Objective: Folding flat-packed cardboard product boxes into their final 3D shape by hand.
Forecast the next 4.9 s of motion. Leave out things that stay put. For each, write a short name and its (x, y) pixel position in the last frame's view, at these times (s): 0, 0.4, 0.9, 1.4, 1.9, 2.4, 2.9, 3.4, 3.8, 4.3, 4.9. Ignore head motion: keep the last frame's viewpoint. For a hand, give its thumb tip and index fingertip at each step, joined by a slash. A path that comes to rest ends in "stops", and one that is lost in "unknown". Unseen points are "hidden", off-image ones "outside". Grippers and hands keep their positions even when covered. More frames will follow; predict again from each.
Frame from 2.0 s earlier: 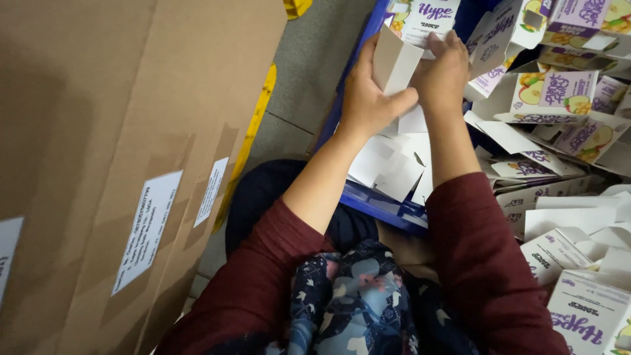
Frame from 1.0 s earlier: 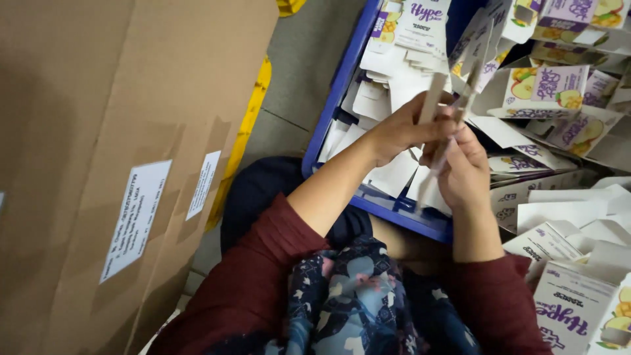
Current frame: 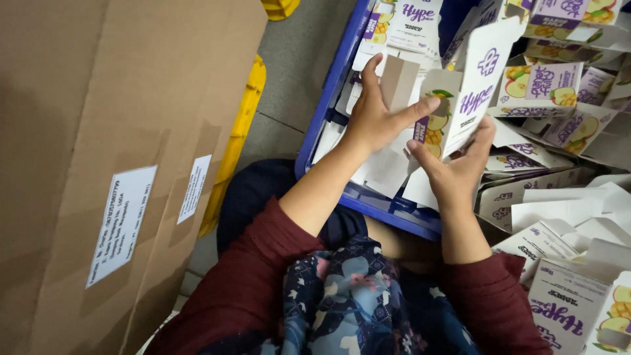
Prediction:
Hype Juice printed carton: (461, 99) (476, 100) (435, 138) (425, 135) (438, 135) (435, 145) (429, 155) (418, 159) stops
white cardboard insert: (400, 82) (419, 103) (407, 98) (396, 92) stops
left hand: (431, 107)/(381, 51) (448, 137)/(406, 43) (392, 145)/(457, 84) (423, 162)/(428, 143) (451, 137)/(449, 67) (449, 138)/(447, 111) (445, 135)/(444, 121) (442, 134)/(441, 93) (446, 143)/(455, 89) (446, 145)/(458, 88) (446, 146)/(461, 92)
right hand: (415, 147)/(469, 111) (454, 142)/(463, 110) (474, 148)/(446, 121) (453, 169)/(456, 116) (450, 140)/(510, 97) (449, 141)/(466, 125) (515, 142)/(508, 103) (476, 152)/(469, 122) (472, 144)/(464, 124) (471, 135)/(464, 118) (459, 135)/(461, 117)

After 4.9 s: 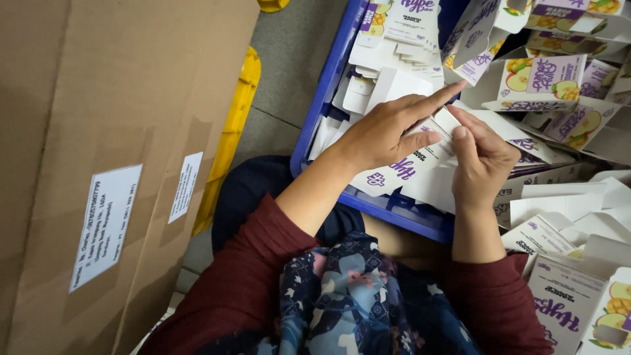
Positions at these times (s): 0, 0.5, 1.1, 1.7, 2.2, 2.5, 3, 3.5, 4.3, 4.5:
Hype Juice printed carton: (412, 158) (412, 157) (409, 157) (407, 158) (402, 156) (411, 152) (415, 153) (414, 156) (423, 149) (468, 120)
left hand: (444, 141)/(459, 85) (446, 141)/(458, 82) (442, 143)/(461, 87) (438, 137)/(458, 88) (431, 127)/(448, 88) (433, 118)/(448, 97) (436, 115)/(442, 104) (438, 119)/(443, 117) (433, 104)/(436, 93) (394, 101)/(420, 55)
right hand: (458, 129)/(460, 111) (456, 128)/(459, 112) (455, 130)/(457, 121) (445, 127)/(447, 119) (449, 127)/(443, 116) (441, 135)/(459, 106) (447, 134)/(464, 111) (455, 130)/(460, 125) (436, 131)/(460, 99) (494, 116)/(473, 102)

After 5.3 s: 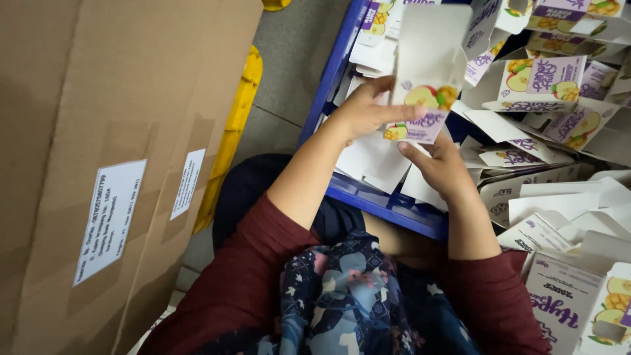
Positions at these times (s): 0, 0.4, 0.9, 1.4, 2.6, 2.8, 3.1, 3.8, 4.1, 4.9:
Hype Juice printed carton: (426, 91) (428, 95) (425, 93) (408, 81) (417, 79) (417, 69) (415, 75) (416, 78) (415, 75) (393, 100)
white cardboard insert: hidden hidden hidden (465, 113) (505, 97) (504, 101) (468, 101) (459, 101) (461, 96) (434, 120)
left hand: (428, 115)/(410, 90) (424, 118)/(416, 104) (412, 99)/(420, 100) (403, 86)/(412, 81) (405, 104)/(402, 59) (402, 97)/(397, 54) (395, 101)/(401, 58) (392, 105)/(402, 58) (404, 109)/(403, 43) (411, 95)/(397, 80)
right hand: (401, 147)/(413, 126) (410, 144)/(421, 126) (417, 147)/(434, 123) (436, 127)/(443, 131) (494, 119)/(507, 103) (492, 120)/(523, 93) (463, 125)/(501, 116) (477, 123)/(493, 102) (444, 129)/(486, 96) (432, 137)/(444, 114)

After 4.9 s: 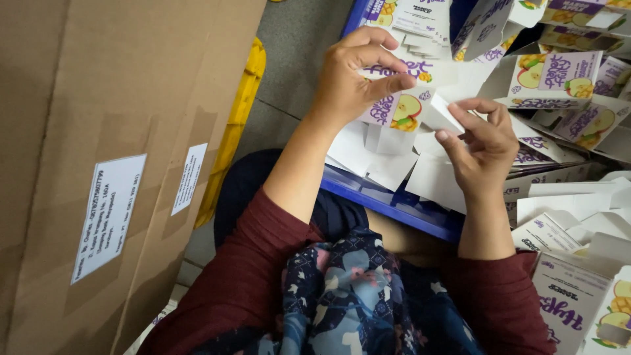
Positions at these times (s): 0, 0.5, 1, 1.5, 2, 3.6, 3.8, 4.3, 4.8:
Hype Juice printed carton: (399, 94) (394, 126) (401, 129) (434, 117) (433, 120) hidden hidden hidden hidden
white cardboard insert: (442, 114) (432, 138) (438, 138) hidden hidden hidden hidden hidden hidden
Hype Juice printed carton: (412, 12) (412, 12) (412, 12) (412, 12) (412, 12) (412, 12) (412, 12) outside (516, 68)
left hand: (418, 89)/(403, 73) (423, 98)/(396, 99) (420, 80)/(396, 108) (430, 136)/(439, 46) (436, 99)/(441, 79) (419, 64)/(412, 32) (409, 58)/(406, 26) (408, 47)/(406, 16) (400, 39)/(422, 55)
right hand: (438, 133)/(452, 110) (448, 142)/(442, 125) (446, 138)/(443, 131) (451, 130)/(453, 130) (442, 137)/(447, 137) unknown

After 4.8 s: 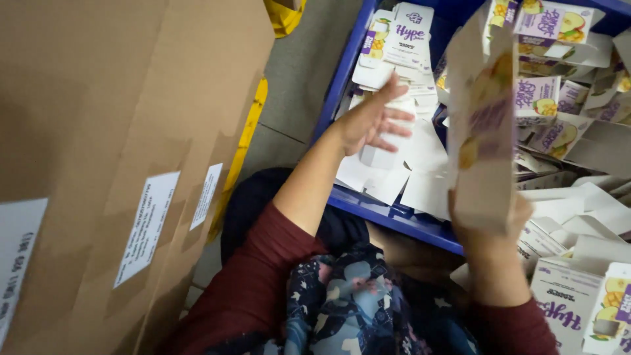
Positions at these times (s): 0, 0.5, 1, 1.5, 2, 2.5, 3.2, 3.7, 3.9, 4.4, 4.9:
Hype Juice printed carton: (483, 118) (403, 136) (435, 135) (452, 125) (444, 119) (439, 123) (485, 143) (472, 137) (466, 139) (442, 156) (463, 147)
left hand: (387, 80)/(407, 88) (416, 132)/(423, 101) (417, 117)/(395, 79) (440, 154)/(423, 110) (432, 149)/(425, 110) (431, 134)/(417, 78) (419, 117)/(398, 53) (445, 162)/(453, 98) (441, 166)/(447, 112) (415, 170)/(416, 64) (439, 178)/(449, 103)
right hand: (467, 153)/(499, 113) (413, 168)/(425, 148) (442, 153)/(445, 138) (435, 151)/(465, 121) (441, 155)/(449, 131) (436, 162)/(480, 115) (457, 164)/(460, 175) (452, 172)/(485, 131) (452, 168)/(475, 133) (456, 170)/(455, 139) (509, 181)/(481, 134)

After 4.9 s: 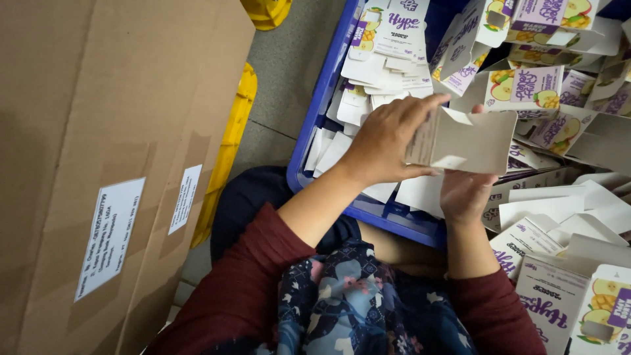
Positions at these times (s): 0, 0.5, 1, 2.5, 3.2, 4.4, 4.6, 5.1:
Hype Juice printed carton: (458, 141) (444, 144) (437, 146) (438, 148) (405, 113) (415, 93) (392, 69) (366, 61)
white cardboard insert: hidden hidden hidden hidden hidden (375, 169) (375, 169) (379, 155)
left hand: (437, 173)/(447, 95) (427, 158)/(454, 121) (428, 149)/(452, 108) (444, 138)/(464, 112) (429, 138)/(387, 56) (407, 124)/(395, 108) (389, 100)/(388, 86) (358, 75)/(372, 60)
right hand: (508, 177)/(481, 127) (461, 154)/(484, 118) (453, 158)/(473, 120) (432, 166)/(477, 125) (442, 173)/(471, 109) (388, 195)/(394, 164) (388, 206)/(374, 167) (394, 170)/(393, 146)

